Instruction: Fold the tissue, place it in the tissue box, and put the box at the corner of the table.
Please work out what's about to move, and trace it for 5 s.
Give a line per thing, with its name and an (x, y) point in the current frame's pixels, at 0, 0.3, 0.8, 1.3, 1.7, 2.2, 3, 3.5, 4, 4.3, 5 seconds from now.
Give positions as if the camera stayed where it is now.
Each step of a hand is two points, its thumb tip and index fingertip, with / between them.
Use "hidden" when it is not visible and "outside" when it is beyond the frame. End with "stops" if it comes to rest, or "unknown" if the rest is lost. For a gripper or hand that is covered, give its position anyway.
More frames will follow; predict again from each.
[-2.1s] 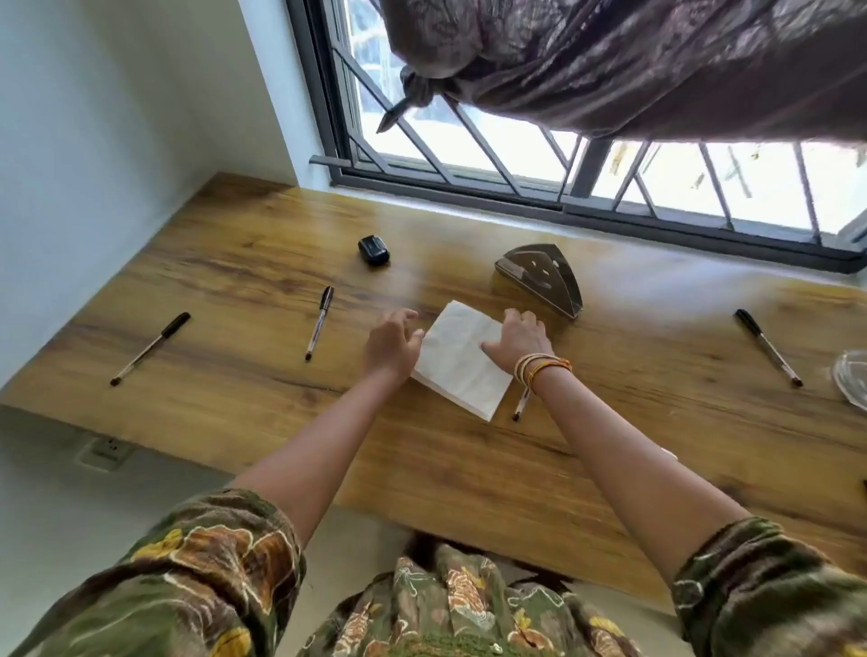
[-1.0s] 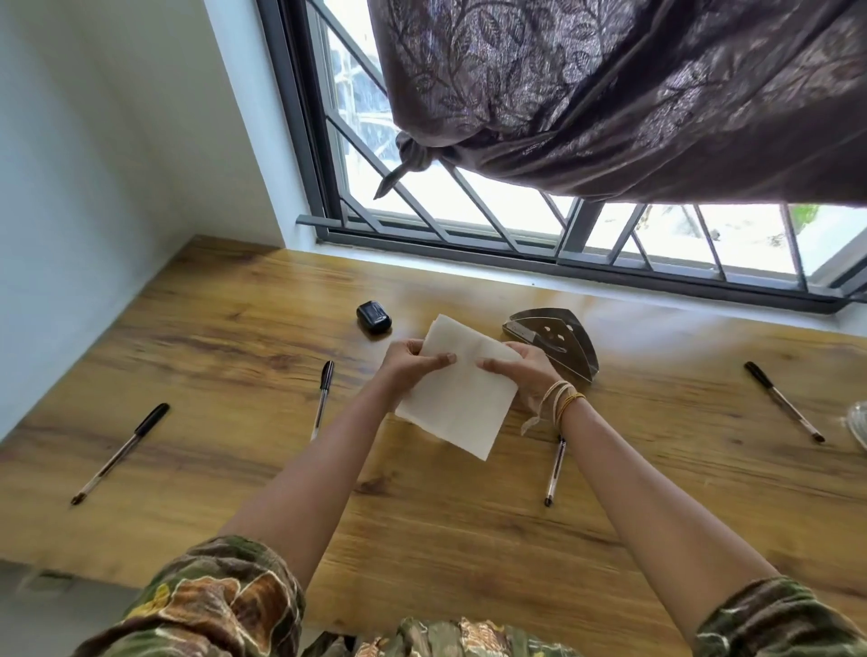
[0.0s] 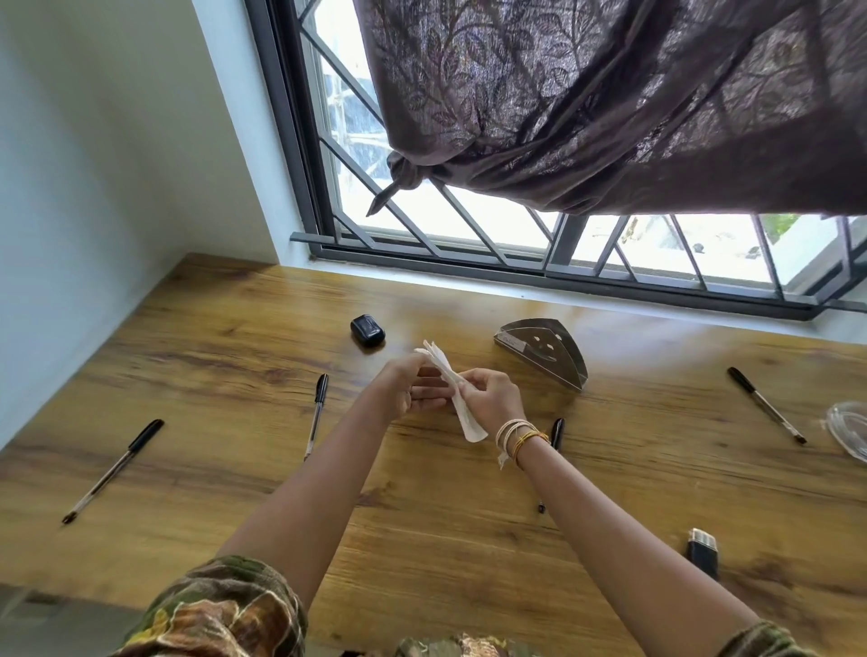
white paper tissue: (454, 390) (456, 385) (469, 382) (522, 335) (558, 307) (547, 332) (524, 349) (471, 387) (452, 400) (371, 382) (146, 287)
metal smiley tissue holder: (543, 350) (543, 350) (543, 350) (543, 350) (543, 350) (543, 350) (522, 357) (470, 395) (452, 414) (372, 397) (160, 297)
left hand: (432, 365)/(445, 374) (430, 366)/(446, 372) (460, 370)/(449, 365) (503, 324)/(494, 316) (533, 298)/(530, 291) (509, 323)/(517, 316) (494, 355)/(489, 338) (441, 402)/(435, 384) (420, 423)/(415, 397) (341, 415)/(336, 392) (136, 313)/(125, 311)
right hand: (458, 381)/(452, 381) (452, 406)/(451, 383) (487, 394)/(478, 378) (543, 351)/(553, 335) (583, 321)/(591, 312) (578, 357)/(578, 341) (540, 376)/(551, 359) (495, 412)/(502, 390) (481, 436)/(482, 407) (410, 413)/(412, 384) (234, 346)/(244, 327)

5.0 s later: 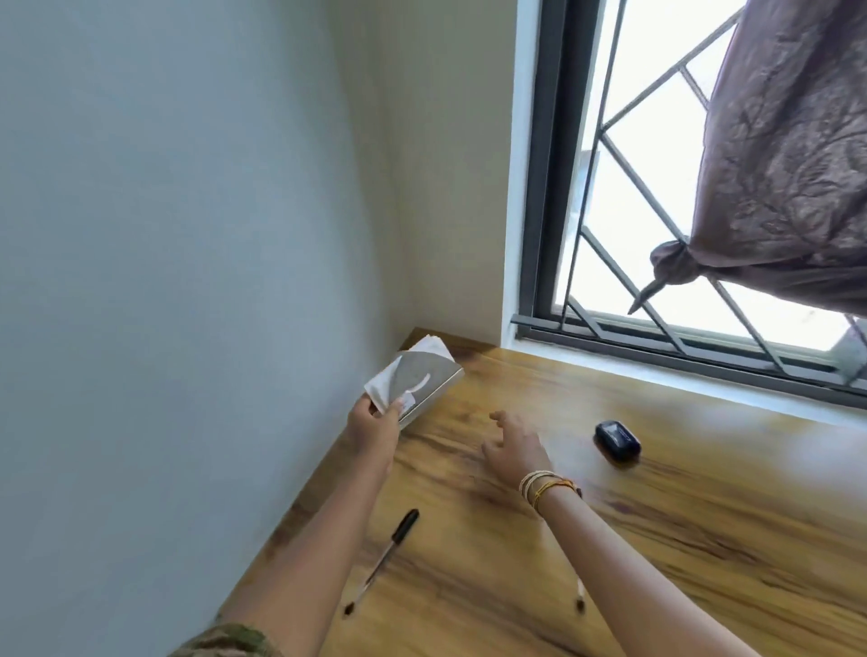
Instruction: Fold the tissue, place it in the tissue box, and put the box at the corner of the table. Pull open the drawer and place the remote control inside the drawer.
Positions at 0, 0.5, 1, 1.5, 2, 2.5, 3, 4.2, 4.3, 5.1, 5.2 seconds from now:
white paper tissue: (409, 371) (407, 350) stops
metal smiley tissue holder: (421, 382) (414, 356) (410, 352) (413, 358) stops
left hand: (403, 397)/(393, 393) (399, 372)/(390, 377) (399, 374)/(389, 375) (412, 389)/(391, 379) (472, 448)/(446, 421) outside outside outside outside unknown
right hand: (486, 442)/(490, 419) (483, 467)/(488, 455) (482, 471)/(485, 456) (484, 472)/(486, 454) (555, 505)/(545, 470) outside outside outside outside unknown

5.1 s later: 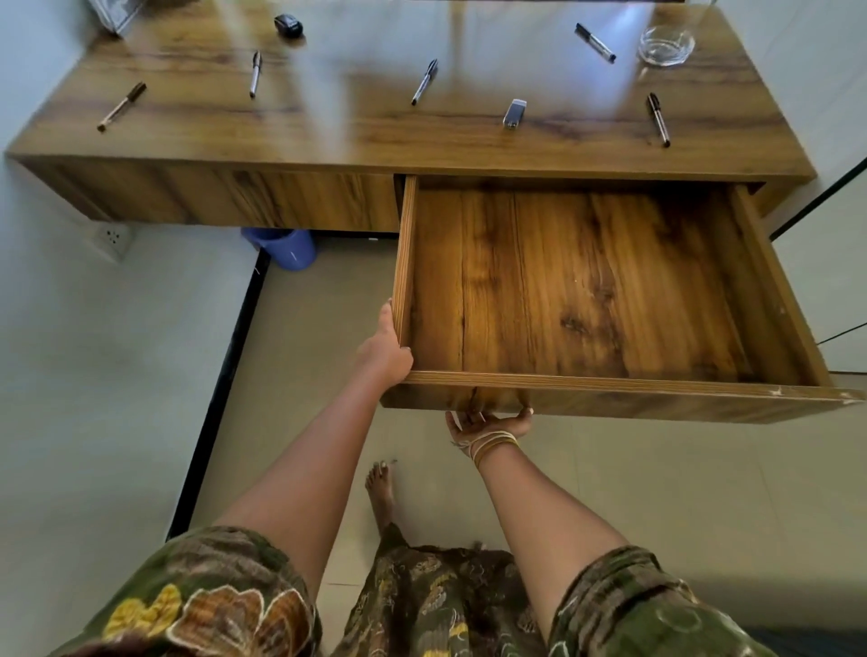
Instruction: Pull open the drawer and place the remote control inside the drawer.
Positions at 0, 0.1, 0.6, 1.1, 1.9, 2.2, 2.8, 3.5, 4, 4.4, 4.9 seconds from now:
wooden drawer: (603, 318) (604, 324) (606, 322) (578, 331) stops
small black and silver remote: (515, 114) (515, 114) (515, 114) (515, 114) (515, 114) (515, 114) (514, 102) (446, 200) (443, 217) stops
left hand: (403, 347)/(382, 297) (401, 356)/(382, 304) (396, 360)/(378, 317) (404, 327)/(380, 302) (390, 175)/(377, 144) (423, 160)/(406, 127) (433, 170)/(413, 124) (400, 178)/(411, 141) (389, 182)/(411, 142) (363, 180)/(410, 137) (354, 185)/(404, 144)
right hand: (524, 396)/(478, 394) (523, 403)/(477, 400) (500, 411)/(480, 412) (458, 289)/(438, 301) (444, 148)/(443, 150) (485, 121)/(507, 113) (506, 104)/(531, 105) (435, 207)/(455, 209) (434, 222)/(459, 229) (432, 223)/(462, 228) (443, 242)/(458, 233)

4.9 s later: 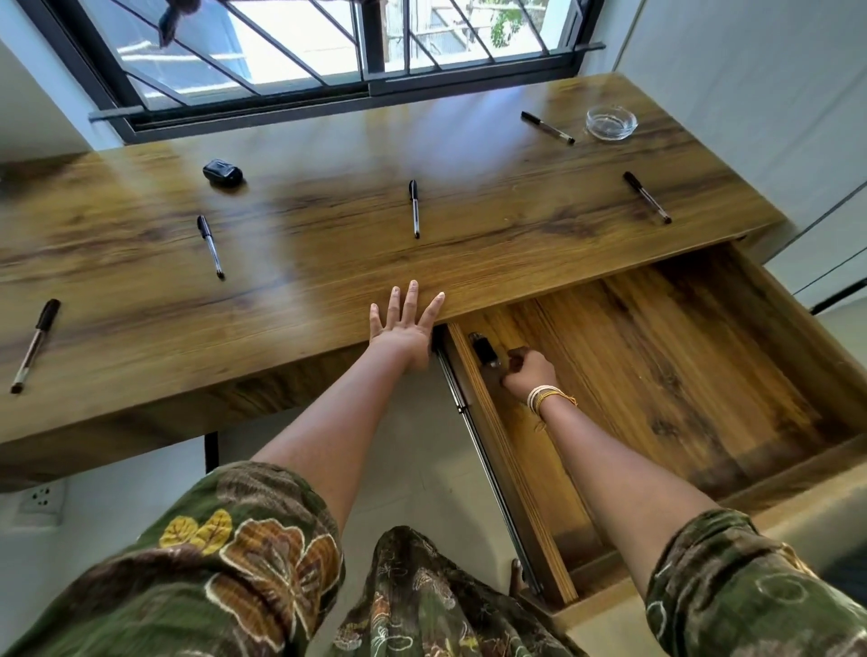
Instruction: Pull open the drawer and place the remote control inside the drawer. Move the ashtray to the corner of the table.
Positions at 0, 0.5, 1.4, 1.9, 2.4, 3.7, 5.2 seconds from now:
clear glass ashtray: (611, 123) (611, 123) (611, 123) (611, 123) (606, 130) (65, 264) outside
left hand: (399, 354)/(439, 292) (403, 291)/(400, 266) (481, 175)/(478, 162) (507, 173)/(504, 145) (500, 173)/(498, 146) (40, 276)/(43, 281) outside
right hand: (506, 377)/(509, 358) (473, 283)/(467, 285) (539, 135)/(552, 144) (607, 124)/(604, 147) (595, 139)/(590, 154) (112, 248)/(120, 253) (97, 301)/(108, 283)

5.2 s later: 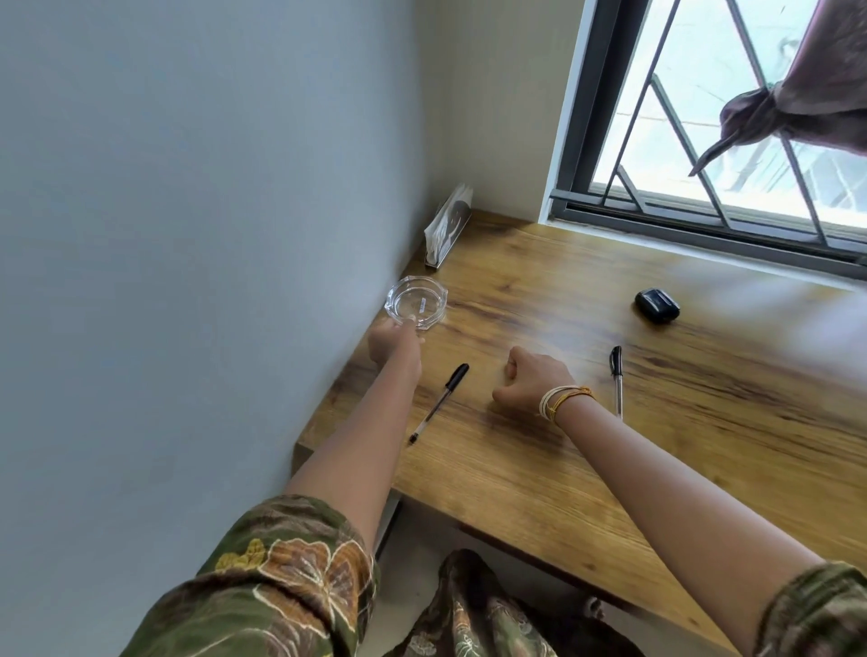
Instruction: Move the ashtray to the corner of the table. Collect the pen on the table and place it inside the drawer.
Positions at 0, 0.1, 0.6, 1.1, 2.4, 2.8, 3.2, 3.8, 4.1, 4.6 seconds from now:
black-capped ballpoint pen: (439, 402) (439, 402) (465, 365) (539, 372) (672, 413) (748, 438) (813, 449) outside outside outside
black-capped ballpoint pen: (618, 382) (618, 382) (618, 382) (618, 377) (680, 415) (756, 440) (819, 449) outside outside outside
left hand: (412, 323)/(411, 323) (426, 331)/(414, 333) (468, 371)/(467, 373) (541, 363)/(536, 355) (696, 406)/(679, 395) (775, 432)/(748, 418) (833, 438)/(813, 428) outside outside outside
right hand: (499, 391)/(512, 375) (497, 391)/(511, 376) (500, 396)/(511, 384) (610, 385)/(631, 378) (771, 448)/(758, 437) outside (847, 461)/(853, 453) outside outside outside

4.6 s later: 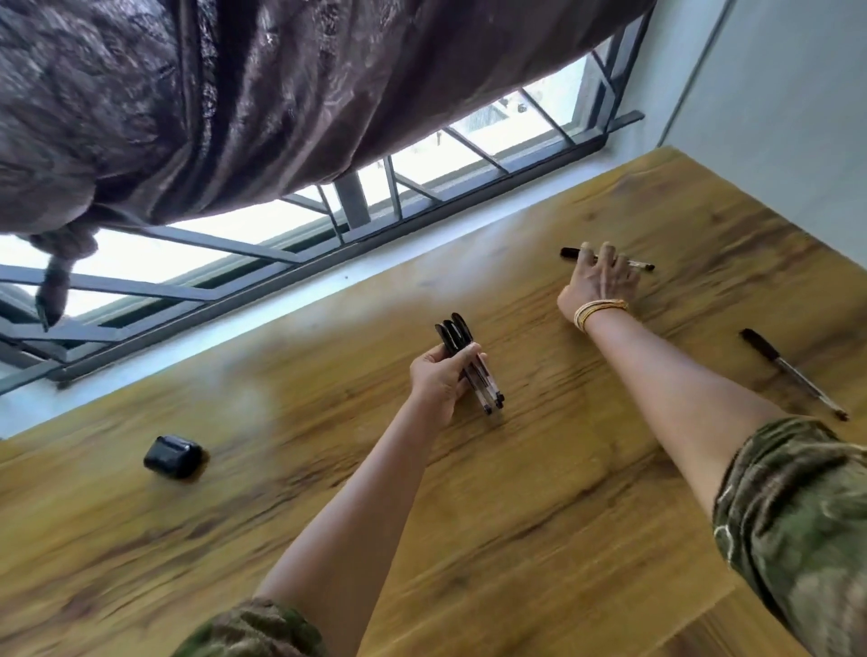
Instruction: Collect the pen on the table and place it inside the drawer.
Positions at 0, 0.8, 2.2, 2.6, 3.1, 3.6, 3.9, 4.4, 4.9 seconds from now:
black-capped ballpoint pen: (463, 368) (474, 399) (532, 414) (523, 486) (438, 588) outside outside outside outside
black-capped ballpoint pen: (473, 364) (480, 395) (543, 413) (532, 489) (448, 594) outside outside outside outside
black-capped ballpoint pen: (478, 358) (487, 392) (551, 411) (541, 490) (456, 593) outside outside outside outside
black-capped ballpoint pen: (608, 259) (499, 383) (554, 404) (544, 478) (465, 572) outside outside outside outside
black-capped ballpoint pen: (794, 374) (794, 374) (684, 403) (570, 521) outside outside outside outside outside
left hand: (479, 350)/(473, 346) (492, 384)/(488, 377) (553, 404)/(542, 396) (541, 474)/(534, 460) (474, 565)/(466, 548) outside outside outside outside
right hand: (578, 291)/(590, 257) (497, 379)/(497, 374) (664, 398)/(662, 379) (547, 474)/(547, 462) (468, 590)/(481, 554) outside outside outside outside

